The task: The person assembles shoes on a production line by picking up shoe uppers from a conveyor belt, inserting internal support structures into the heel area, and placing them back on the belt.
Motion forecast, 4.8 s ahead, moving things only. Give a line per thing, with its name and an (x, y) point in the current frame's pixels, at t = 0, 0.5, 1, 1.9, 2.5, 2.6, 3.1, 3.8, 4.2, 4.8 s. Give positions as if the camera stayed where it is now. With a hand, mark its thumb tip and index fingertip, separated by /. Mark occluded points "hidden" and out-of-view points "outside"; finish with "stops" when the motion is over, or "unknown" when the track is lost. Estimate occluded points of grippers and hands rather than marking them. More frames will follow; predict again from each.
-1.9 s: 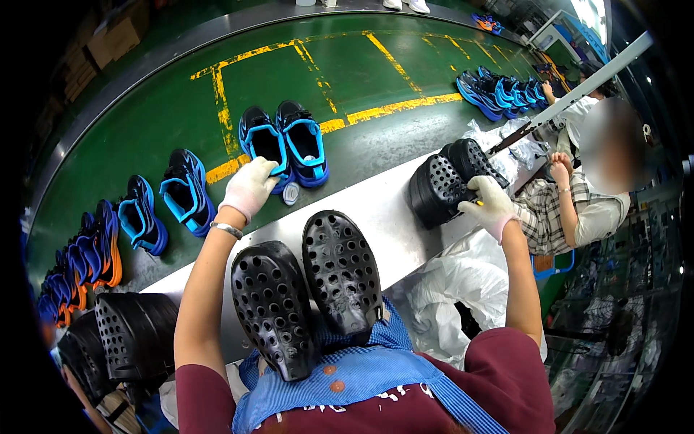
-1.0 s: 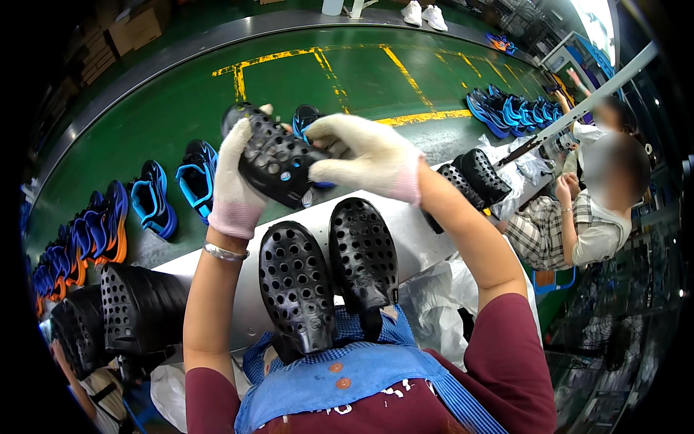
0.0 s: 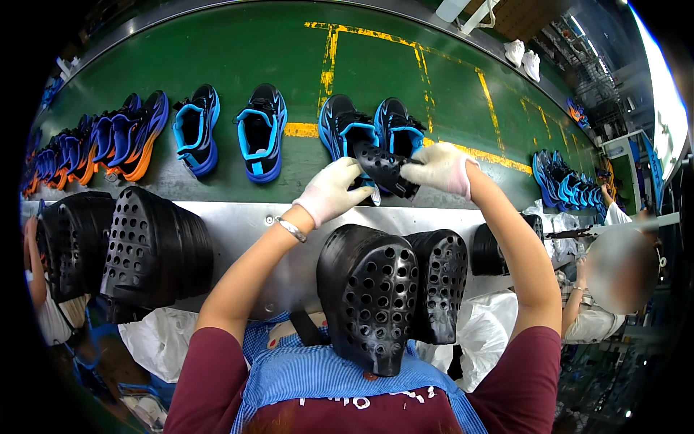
black and blue sneaker with round tag: (345, 136) (343, 131) (337, 130) (343, 136) (326, 129) stops
black and blue sneaker: (398, 130) (398, 130) (398, 130) (398, 130) (395, 144) (388, 143) (392, 140) (430, 188) (396, 132) (382, 128)
black perforated shoe insert: hidden hidden hidden hidden (538, 244) (536, 242) (558, 233) (443, 156) (458, 157) (405, 143)
left hand: (369, 186)/(369, 175) (372, 186)/(365, 174) (365, 187)/(358, 181) (351, 178)/(340, 169) (379, 185)/(385, 167) (382, 183)/(388, 169) (397, 174)/(400, 160) (439, 153)/(446, 145) (421, 182)/(413, 164) (407, 175)/(405, 166)
right hand: (406, 172)/(422, 176) (356, 148)/(365, 147) (349, 145)/(354, 143) (530, 193)/(533, 184) (537, 265)/(549, 254) (537, 264)/(549, 254) (552, 254)/(568, 247) (465, 191)/(476, 179) (475, 170)/(479, 177) (413, 141)/(426, 150)

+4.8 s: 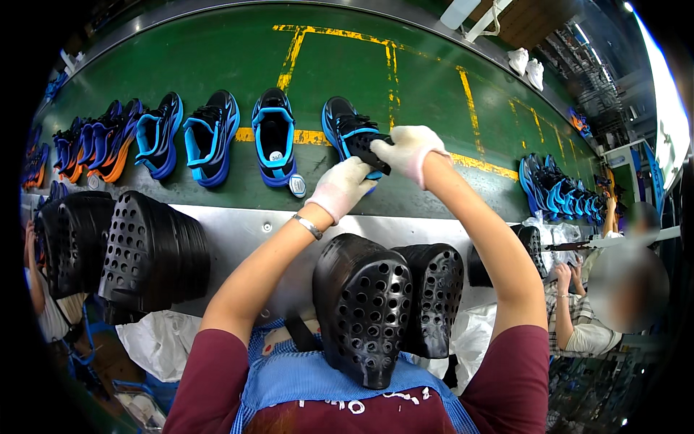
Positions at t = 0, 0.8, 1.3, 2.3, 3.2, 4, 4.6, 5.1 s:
black and blue sneaker: (349, 133) (344, 133) (349, 132) (306, 139) stops
left hand: (374, 184)/(373, 173) (373, 185)/(366, 182) (372, 181)/(361, 178) (335, 215)/(330, 197) (344, 205)/(336, 200) (367, 213)/(359, 205) (370, 213)/(361, 208) (378, 218)/(368, 209)
right hand: (377, 147)/(395, 156) (353, 141)/(361, 145) (378, 151)/(385, 153) (446, 245)/(448, 248) (514, 269)/(532, 267) (458, 312)/(478, 300) (468, 280)/(484, 264) (511, 272)/(525, 253)

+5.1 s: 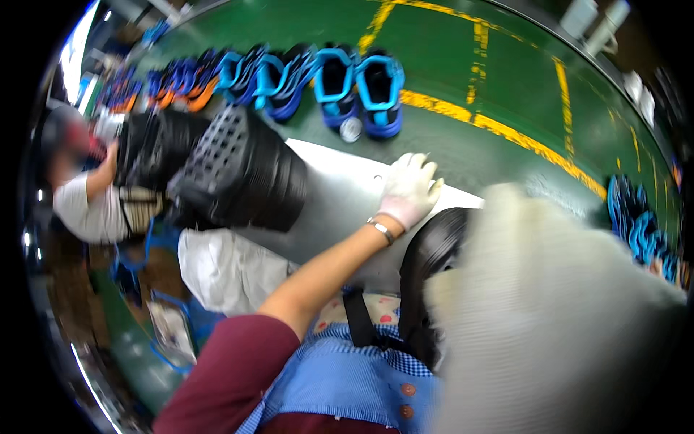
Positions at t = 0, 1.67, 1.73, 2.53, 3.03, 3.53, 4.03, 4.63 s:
left hand: (439, 181)/(431, 169) (457, 183)/(452, 172) (459, 181)/(454, 170) (467, 172)/(465, 163) (472, 174)/(469, 165) (474, 175)/(472, 168) stops
right hand: (549, 259)/(573, 234) (580, 257)/(580, 246) (569, 260)/(569, 249) (528, 282)/(528, 276) (528, 281)/(526, 276) (529, 280)/(527, 276) (531, 273)/(528, 271) (603, 220)/(603, 221)

